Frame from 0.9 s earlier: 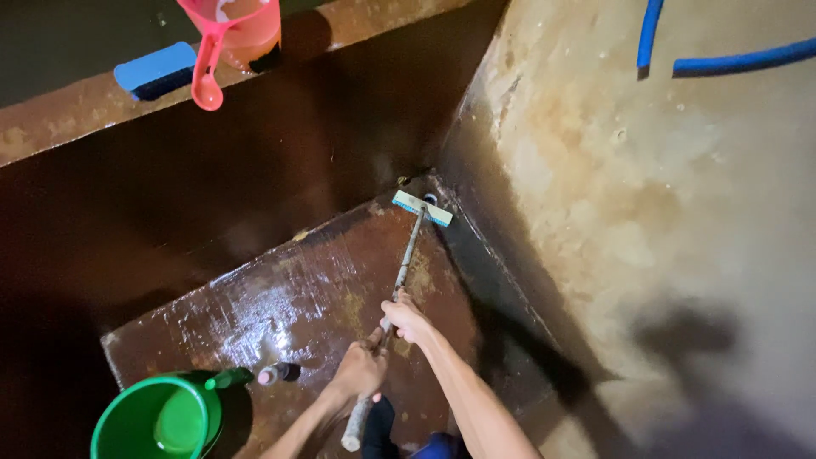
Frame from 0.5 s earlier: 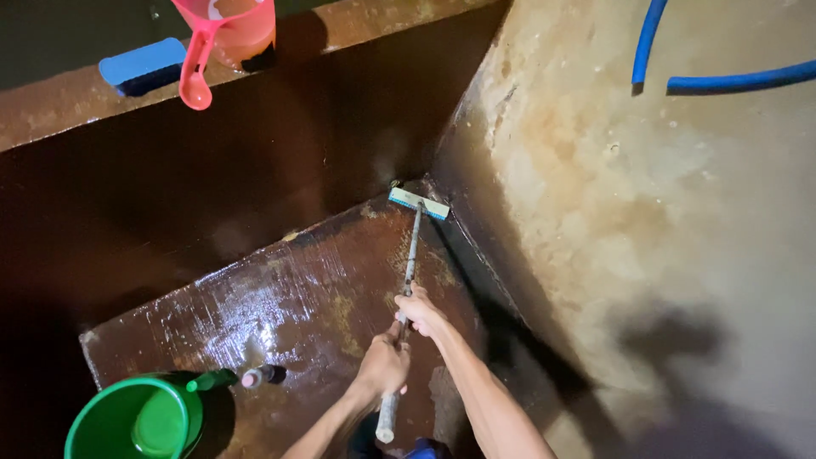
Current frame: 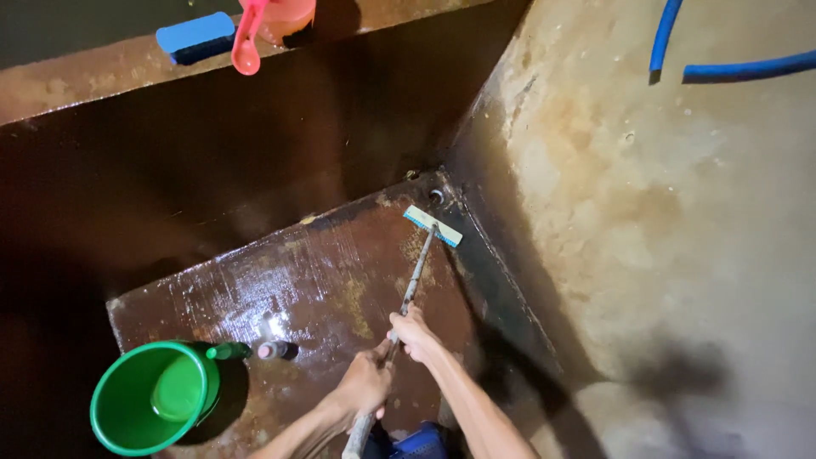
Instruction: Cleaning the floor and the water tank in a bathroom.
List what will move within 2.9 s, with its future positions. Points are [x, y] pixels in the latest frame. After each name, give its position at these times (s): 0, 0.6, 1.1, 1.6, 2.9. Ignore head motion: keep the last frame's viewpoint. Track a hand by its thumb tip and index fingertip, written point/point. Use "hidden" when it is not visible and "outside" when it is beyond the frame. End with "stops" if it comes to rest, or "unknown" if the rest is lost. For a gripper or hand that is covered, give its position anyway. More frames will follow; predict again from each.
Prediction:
long-handled floor brush: [411, 292] [412, 269] [407, 279] [413, 284] [339, 325]
left hand: [391, 366]/[392, 340] [397, 338]/[394, 316] [396, 346]/[394, 324] [394, 352]/[392, 329] [313, 406]/[324, 373]
right hand: [393, 316]/[410, 304] [395, 297]/[403, 285] [392, 300]/[401, 291] [395, 306]/[410, 294] [323, 342]/[335, 324]

